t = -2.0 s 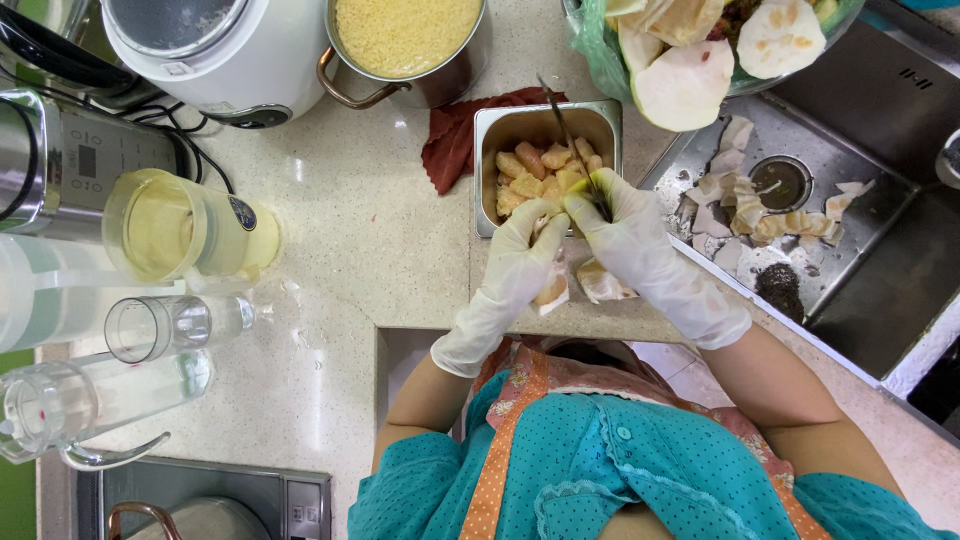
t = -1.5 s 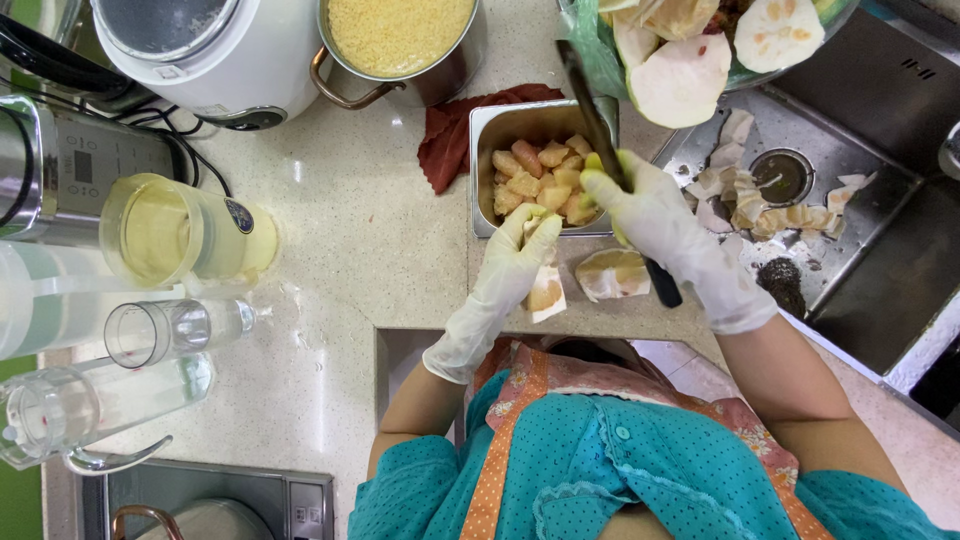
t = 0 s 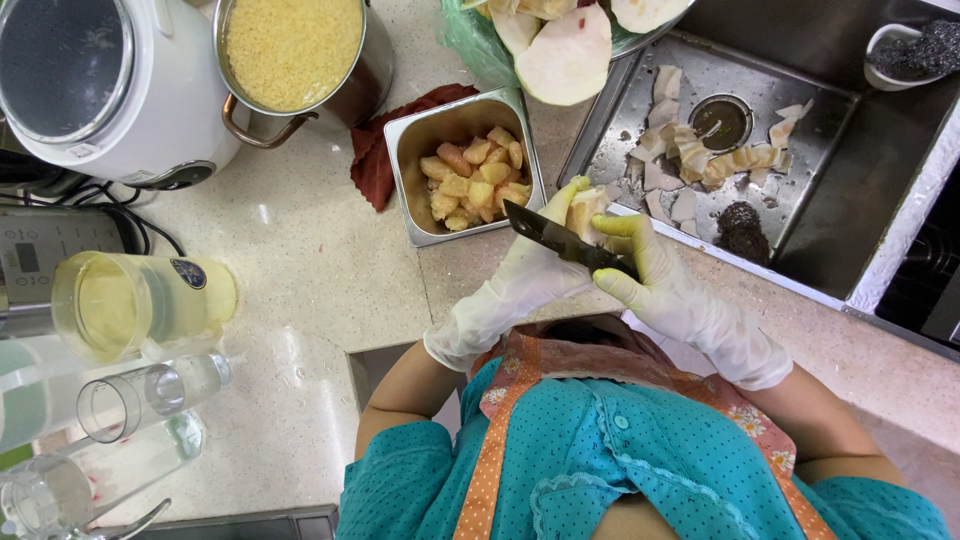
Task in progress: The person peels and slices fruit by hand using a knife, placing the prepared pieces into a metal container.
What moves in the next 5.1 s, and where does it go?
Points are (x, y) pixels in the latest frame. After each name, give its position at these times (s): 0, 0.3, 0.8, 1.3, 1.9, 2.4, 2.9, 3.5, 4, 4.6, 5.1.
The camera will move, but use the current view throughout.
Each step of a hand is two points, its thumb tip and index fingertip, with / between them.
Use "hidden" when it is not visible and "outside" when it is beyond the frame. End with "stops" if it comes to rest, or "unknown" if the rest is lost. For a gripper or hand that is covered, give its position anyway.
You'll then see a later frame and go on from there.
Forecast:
black kitchen knife: (578, 251) (582, 251) (601, 238) (611, 221) (603, 219) (536, 188) (532, 134) (502, 244) (528, 222) (590, 187) (547, 206)
pomelo wedge with papery membrane: (588, 213) (579, 209) (564, 227) (557, 222) (551, 220) (519, 234) (456, 229) (495, 203) (534, 187) (540, 208) (530, 237)
left hand: (615, 254)/(593, 184) (598, 275)/(576, 182) (583, 259)/(565, 198) (571, 256)/(558, 189) (549, 260)/(547, 197) (524, 265)/(516, 201) (463, 271)/(447, 206) (504, 244)/(482, 188) (538, 247)/(531, 198) (553, 247)/(534, 194) (556, 261)/(548, 204)
right hand: (597, 281)/(603, 222) (599, 282)/(596, 226) (612, 256)/(594, 225) (621, 248)/(619, 179) (596, 259)/(575, 212) (527, 213)/(532, 195) (502, 159)/(499, 177) (521, 270)/(503, 212) (539, 252)/(537, 203) (597, 190)/(579, 192) (549, 224)/(558, 186)

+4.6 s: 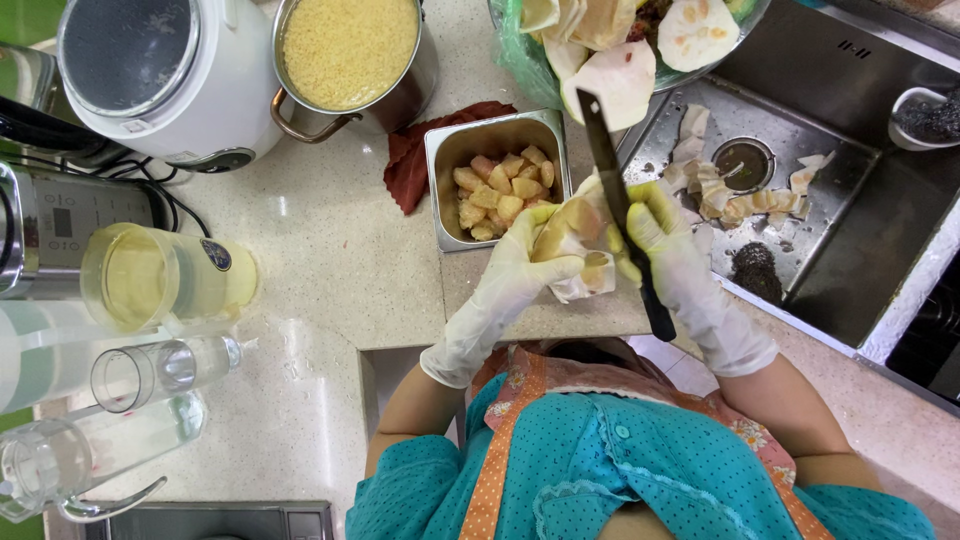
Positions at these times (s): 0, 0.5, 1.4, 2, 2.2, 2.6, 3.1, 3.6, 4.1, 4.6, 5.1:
black kitchen knife: (621, 210) (578, 224) (556, 200) (544, 160) (564, 163) (570, 265) (583, 256) (623, 232) (646, 238) (587, 199) (563, 188)
pomelo wedge with papery membrane: (570, 225) (558, 252) (496, 261) (536, 274) (512, 247) (561, 210) (580, 206) (570, 224) (564, 227) (544, 276) (522, 261)
left hand: (580, 264)/(564, 211) (582, 278)/(576, 223) (511, 303)/(488, 207) (550, 299)/(552, 255) (524, 279)/(505, 215) (550, 264)/(541, 195) (581, 264)/(566, 197) (577, 250)/(564, 199) (576, 259)/(559, 213) (531, 300)/(541, 258) (502, 287)/(517, 230)
right hand: (629, 213)/(609, 214) (578, 242)/(592, 206) (525, 213)/(519, 222) (520, 180)/(528, 170) (558, 177)/(555, 141) (580, 294)/(573, 228) (591, 283)/(589, 230) (638, 237)/(613, 217) (598, 244)/(623, 200) (568, 224)/(564, 236) (543, 206)/(538, 218)

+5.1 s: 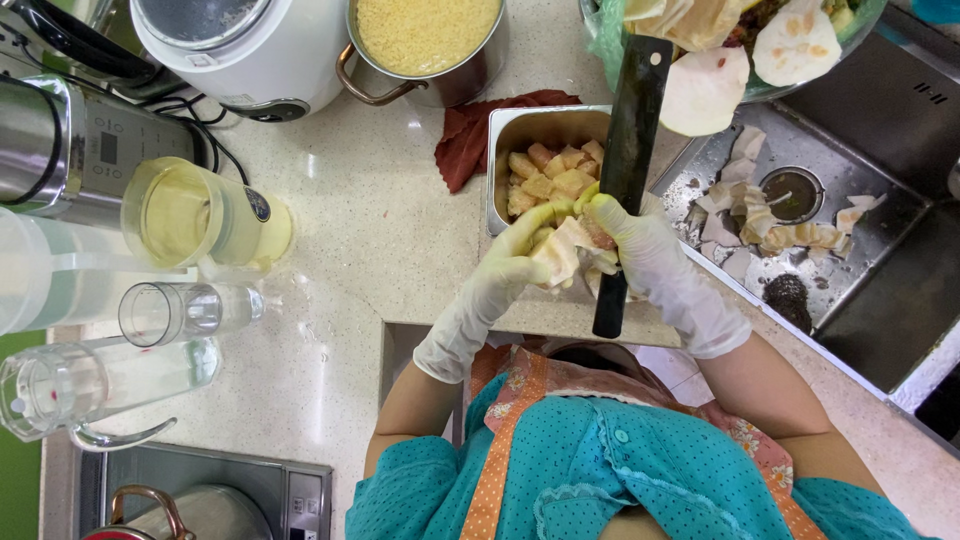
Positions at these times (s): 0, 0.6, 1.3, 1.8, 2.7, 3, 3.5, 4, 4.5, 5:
black kitchen knife: (626, 180) (595, 232) (616, 251) (659, 259) (666, 260) (650, 260) (662, 262) (647, 267) (637, 252) (649, 218)
pomelo wedge with papery membrane: (570, 249) (547, 226) (619, 215) (617, 229) (613, 229) (619, 220) (611, 229) (615, 211) (616, 217) (611, 231)
left hand: (548, 272)/(570, 217) (558, 255)/(548, 198) (615, 262)/(622, 219) (624, 252)/(626, 199) (623, 251)/(624, 198) (628, 251)/(629, 197) (608, 244)/(617, 202) (606, 242)/(614, 203) (617, 240)/(617, 201) (617, 247)/(620, 210)
right hand: (604, 196)/(591, 208) (611, 257)/(597, 197) (617, 284)/(634, 234) (683, 267)/(643, 249) (692, 268)/(661, 204) (673, 291)/(647, 224) (690, 262)/(630, 256) (672, 281)/(639, 227) (656, 277)/(636, 220) (631, 245)/(643, 232)

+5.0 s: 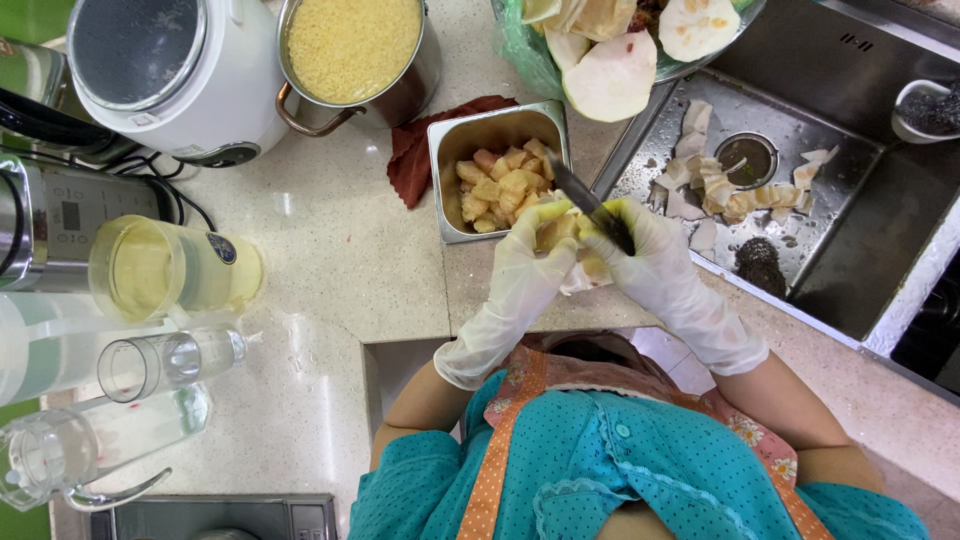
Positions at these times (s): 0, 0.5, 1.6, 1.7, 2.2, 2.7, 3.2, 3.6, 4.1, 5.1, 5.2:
black kitchen knife: (597, 212) (565, 188) (564, 155) (588, 177) (614, 255) (642, 238) (605, 263) (632, 250) (589, 198) (547, 141) (539, 226)
pomelo wedge with papery membrane: (562, 229) (527, 179) (507, 208) (517, 202) (559, 213) (587, 209) (593, 216) (585, 221) (567, 228) (495, 217) (508, 209)
left hand: (570, 244)/(569, 208) (525, 246)/(526, 196) (480, 229)/(465, 184) (489, 231)/(477, 184) (557, 249)/(560, 196) (584, 247)/(584, 189) (589, 260)/(590, 188) (585, 247)/(592, 192) (579, 241)/(574, 209) (504, 251)/(499, 202) (514, 246)/(507, 196)
right hand: (583, 240)/(594, 226) (544, 216)/(539, 215) (562, 171)/(578, 111) (580, 189)/(587, 130) (624, 258)/(589, 220) (655, 258)/(633, 212) (624, 293)/(619, 210) (645, 261)/(614, 214) (588, 208)/(589, 187) (553, 167)/(555, 124) (559, 252)/(541, 192)

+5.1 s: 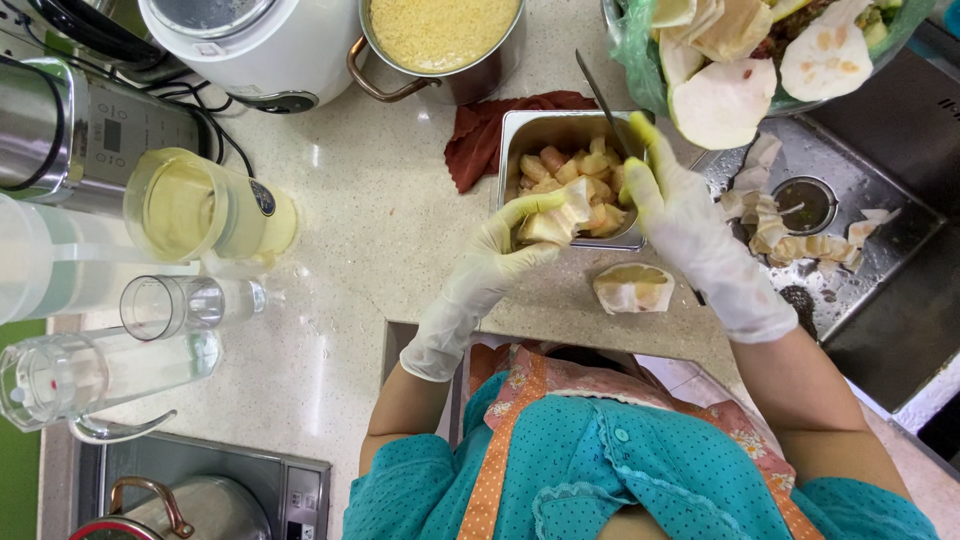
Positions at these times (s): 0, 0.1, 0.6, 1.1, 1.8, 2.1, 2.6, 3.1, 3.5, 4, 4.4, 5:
black kitchen knife: (622, 147) (597, 233) (627, 248) (689, 261) (710, 257) (690, 249) (694, 260) (693, 260) (670, 223) (623, 207) (651, 175) (604, 252)
pomelo wedge with papery membrane: (555, 216) (567, 210) (626, 217) (664, 218) (676, 218) (661, 218) (650, 225) (646, 227) (633, 251) (611, 242) (587, 234) (599, 216)
left hand: (558, 253)/(561, 202) (566, 248)/(569, 196) (632, 265)/(645, 232) (664, 244)/(659, 208) (656, 245)/(663, 225) (679, 268)/(664, 197) (655, 257)/(657, 193) (636, 251)/(661, 190) (664, 259)/(668, 213) (620, 251)/(611, 192) (569, 258)/(584, 220) (599, 246)/(605, 211)
right hand: (626, 175)/(633, 130) (615, 264)/(605, 197) (638, 285)/(641, 238) (717, 273)/(681, 238) (743, 243)/(686, 249) (707, 253)/(683, 223) (718, 264)/(685, 226) (715, 258)/(681, 225) (661, 255)/(690, 218) (629, 221)/(640, 203) (637, 172)/(637, 216) (626, 287)/(602, 227)

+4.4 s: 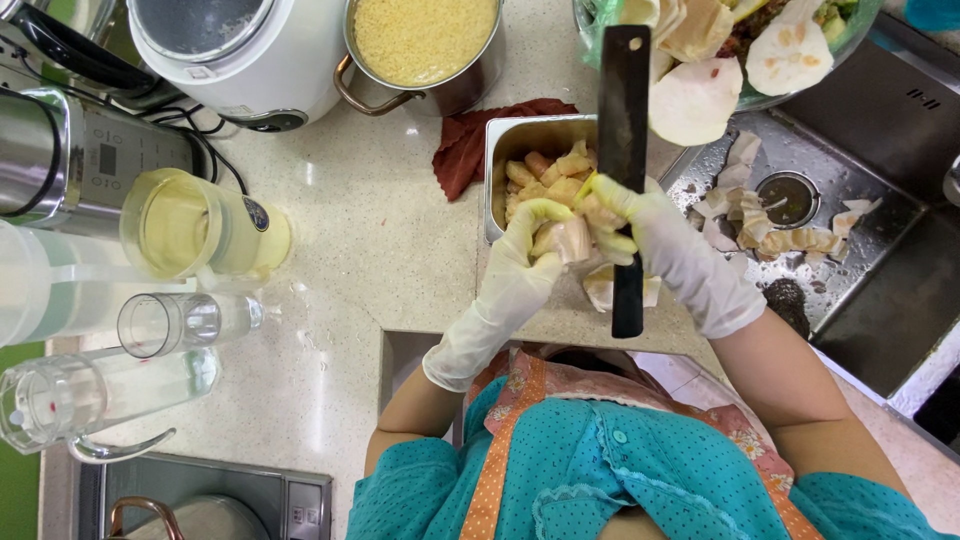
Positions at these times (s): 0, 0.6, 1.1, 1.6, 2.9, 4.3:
black kitchen knife: (624, 177) (581, 253) (641, 253) (707, 225) (646, 230) (889, 283)
pomelo wedge with papery membrane: (569, 237) (578, 219) (639, 222) (650, 195) (613, 237) (799, 210)
left hand: (551, 260)/(563, 223) (579, 247)/(582, 213) (607, 233)/(620, 237) (638, 229)/(641, 210) (625, 256)/(626, 249) (627, 315)/(671, 253)
right hand: (609, 174)/(613, 217) (604, 285)/(579, 229) (659, 267)/(632, 246) (667, 233)/(661, 228) (621, 244)/(621, 235) (886, 280)/(860, 262)

